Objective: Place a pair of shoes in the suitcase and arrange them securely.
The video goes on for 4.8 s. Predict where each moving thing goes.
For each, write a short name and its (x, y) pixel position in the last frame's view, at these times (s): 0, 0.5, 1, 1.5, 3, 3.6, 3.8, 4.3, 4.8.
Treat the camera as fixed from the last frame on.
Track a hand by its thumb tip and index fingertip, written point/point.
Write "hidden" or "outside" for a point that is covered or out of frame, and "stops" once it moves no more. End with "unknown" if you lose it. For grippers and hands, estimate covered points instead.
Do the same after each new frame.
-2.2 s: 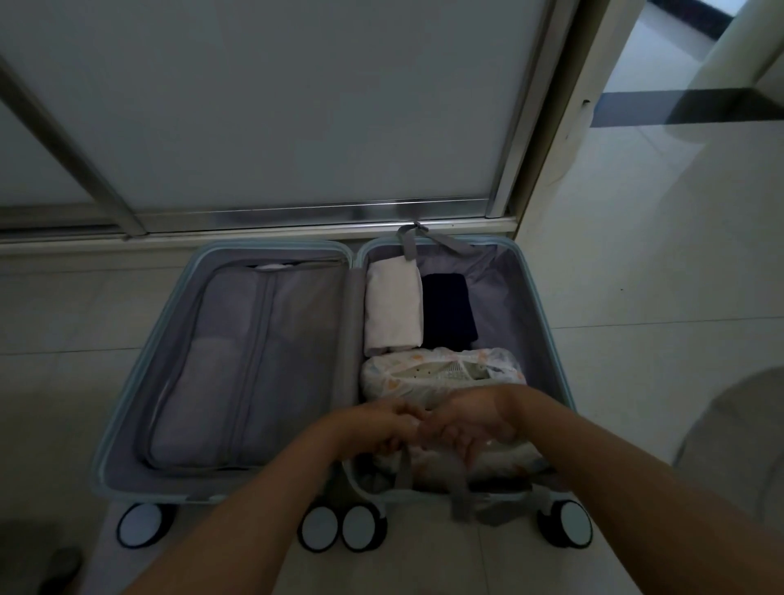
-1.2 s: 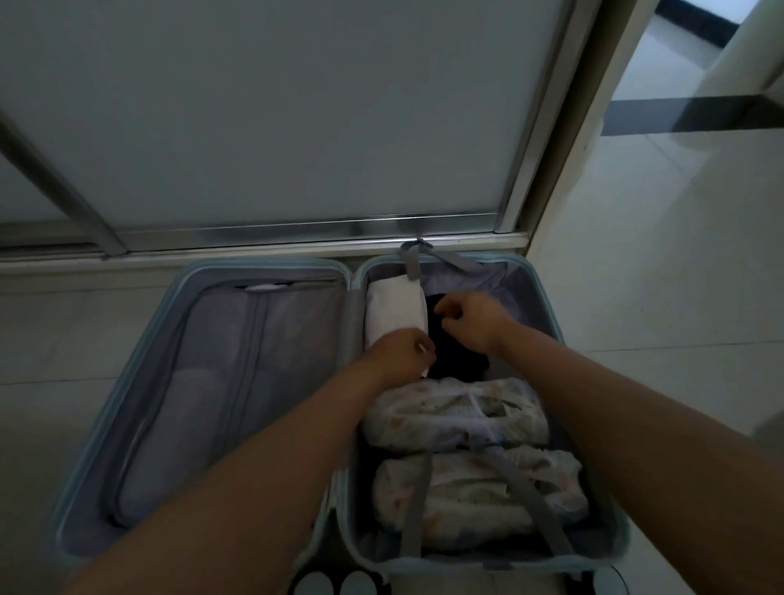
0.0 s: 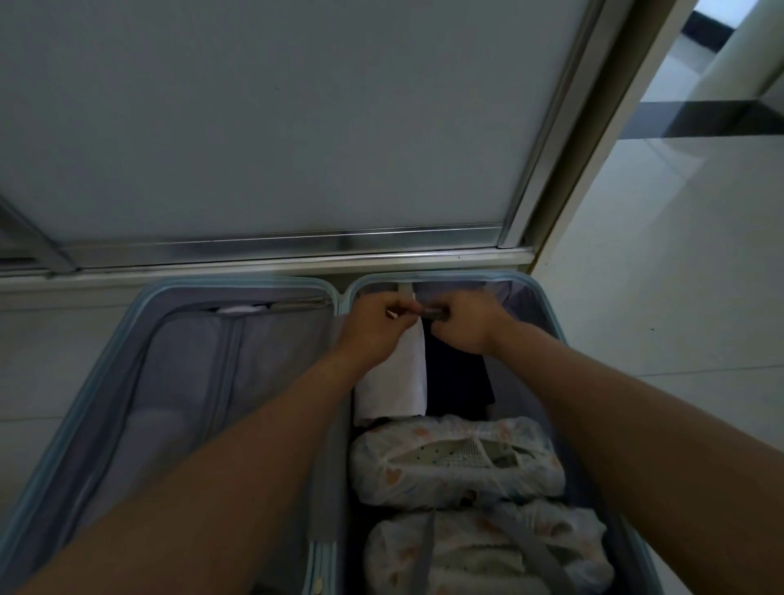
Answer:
left hand: (412, 318)/(420, 312) (461, 328)/(461, 339) (457, 345)/(468, 333) (473, 451)/(484, 437) (457, 393)/(467, 400) (456, 408)/(459, 422) (396, 400)/(392, 393) (275, 351)/(278, 329) (308, 316)/(310, 298)
right hand: (432, 325)/(428, 308) (470, 343)/(462, 304) (458, 342)/(457, 355) (462, 396)/(462, 399) (458, 378)/(472, 402) (462, 391)/(470, 411) (430, 375)/(441, 350) (321, 316)/(314, 304) (326, 291)/(329, 287)

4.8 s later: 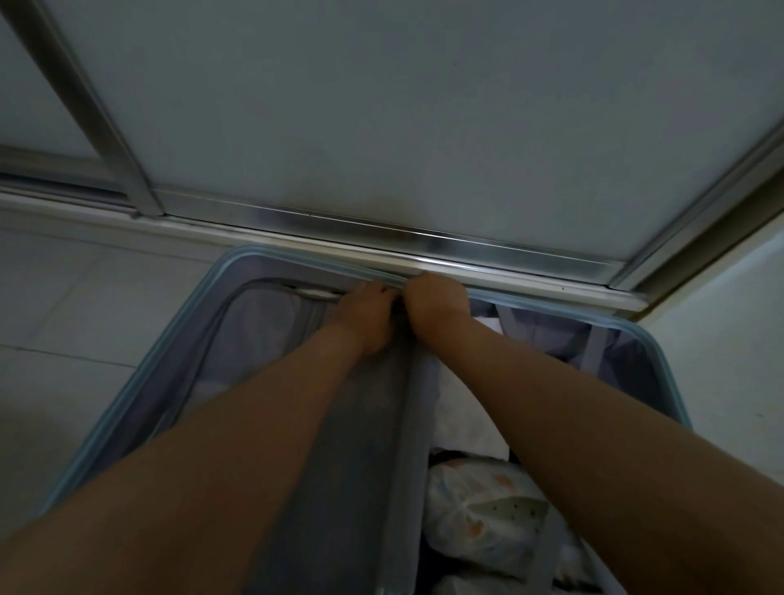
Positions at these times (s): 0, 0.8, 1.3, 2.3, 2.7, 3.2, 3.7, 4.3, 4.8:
pale blue ribbed hard-shell suitcase: (410, 448) (409, 436) (408, 437) (382, 434) (387, 469) (387, 517) (386, 530) (407, 525) (386, 532)
left hand: (395, 318)/(397, 298) (394, 291)/(388, 296) (258, 269)/(254, 269) (175, 323)/(187, 313) (119, 405)/(144, 387) outside/(87, 581) outside/(135, 594) outside (91, 522)/(74, 503)
right hand: (419, 296)/(421, 292) (403, 297)/(406, 291) (305, 291)/(303, 274) (198, 333)/(203, 332) (106, 485)/(129, 456) outside outside outside (115, 469)/(76, 429)

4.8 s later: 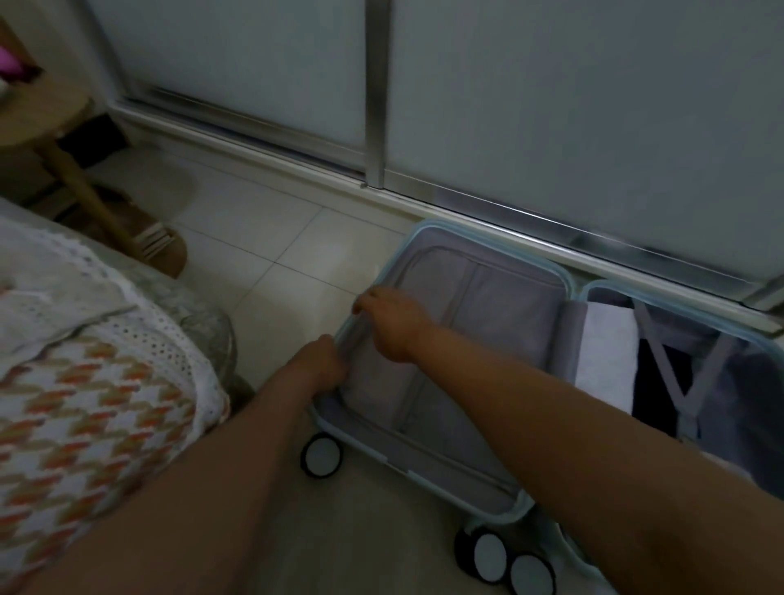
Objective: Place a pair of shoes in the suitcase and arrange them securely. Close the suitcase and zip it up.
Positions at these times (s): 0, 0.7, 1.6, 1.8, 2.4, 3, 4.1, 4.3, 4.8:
pale blue ribbed hard-shell suitcase: (551, 411) (583, 421) outside outside (781, 489) outside (775, 467) (765, 465) outside
left hand: (352, 363)/(333, 353) (410, 310)/(388, 305) outside outside outside (721, 455)/(670, 390) (554, 468)/(546, 465) (539, 523)/(529, 516) outside
right hand: (378, 331)/(357, 303) (415, 306)/(401, 302) outside outside outside outside/(778, 430) (662, 572)/(612, 473) (637, 554)/(606, 469) outside

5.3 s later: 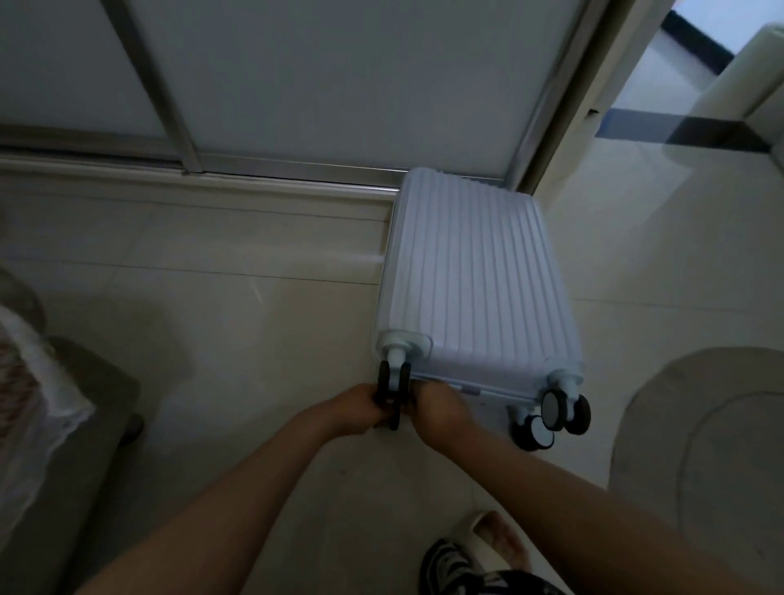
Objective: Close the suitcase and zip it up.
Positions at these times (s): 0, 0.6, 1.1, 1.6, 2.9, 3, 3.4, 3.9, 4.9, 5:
pale blue ribbed hard-shell suitcase: (475, 292) (487, 289) (494, 293) (496, 282) (344, 261) (343, 263) (334, 264) (328, 262) (347, 262) (352, 263)
left hand: (392, 409)/(392, 416) (417, 353)/(436, 306) (497, 346)/(504, 298) (560, 380)/(585, 316) (220, 387)/(231, 392) (228, 367)/(239, 366) (244, 355)/(248, 341) (262, 389)/(271, 409) (287, 333)/(281, 292) (301, 360)/(288, 286)
right hand: (408, 395)/(404, 395) (472, 432)/(479, 437) (536, 419)/(525, 415) (572, 350)/(582, 327) (282, 381)/(240, 330) (276, 373)/(240, 330) (269, 364)/(250, 332) (253, 364)/(233, 319) (285, 408)/(296, 403) (288, 410)/(299, 403)

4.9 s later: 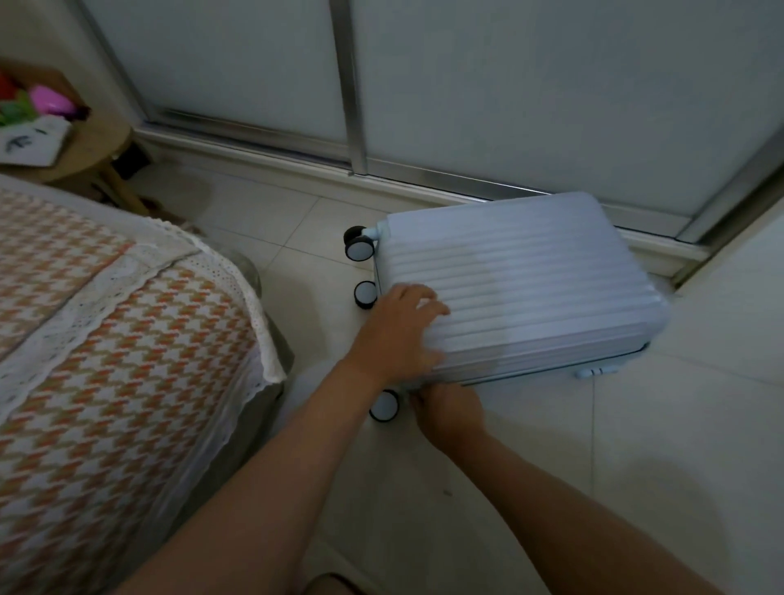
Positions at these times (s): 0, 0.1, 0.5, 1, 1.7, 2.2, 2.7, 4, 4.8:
pale blue ribbed hard-shell suitcase: (512, 291) (513, 291) (509, 283) (504, 284) (495, 318) (480, 309) (493, 317) (490, 318) (466, 315)
left hand: (446, 351)/(446, 309) (447, 378)/(446, 302) (430, 354)/(428, 295) (510, 348)/(527, 281) (508, 334)/(489, 298) (505, 321)/(480, 280) (529, 271)/(508, 245) (598, 417)/(610, 366) (501, 447)/(526, 358)
right hand: (413, 416)/(425, 415) (414, 419)/(427, 416) (482, 379)/(493, 405) (586, 303)/(614, 271) (587, 377)/(597, 363) (565, 298)/(591, 243) (593, 328)/(597, 321) (595, 416)/(589, 417) (563, 464)/(550, 445)

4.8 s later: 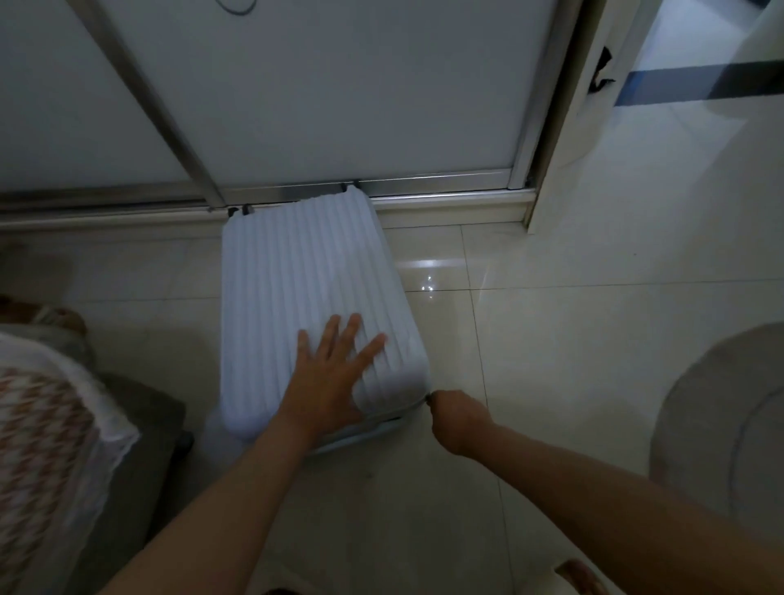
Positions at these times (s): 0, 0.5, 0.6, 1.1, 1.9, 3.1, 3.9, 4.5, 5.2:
pale blue ribbed hard-shell suitcase: (318, 313) (317, 311) (318, 311) (342, 310) (393, 308) (430, 275) (442, 266) (439, 267) (432, 261)
left hand: (375, 419)/(374, 334) (377, 404)/(366, 327) (371, 404)/(366, 326) (361, 406)/(337, 331) (416, 435)/(433, 359) (551, 336)/(542, 270) (496, 332)/(503, 255) (431, 320)/(424, 249) (382, 300)/(369, 265)
right hand: (440, 413)/(432, 399) (368, 436)/(367, 429) (376, 433)/(372, 424) (434, 418)/(426, 412) (490, 429)/(480, 416) (575, 326)/(577, 338) (494, 353)/(494, 368) (391, 347)/(395, 345) (406, 315)/(406, 285)

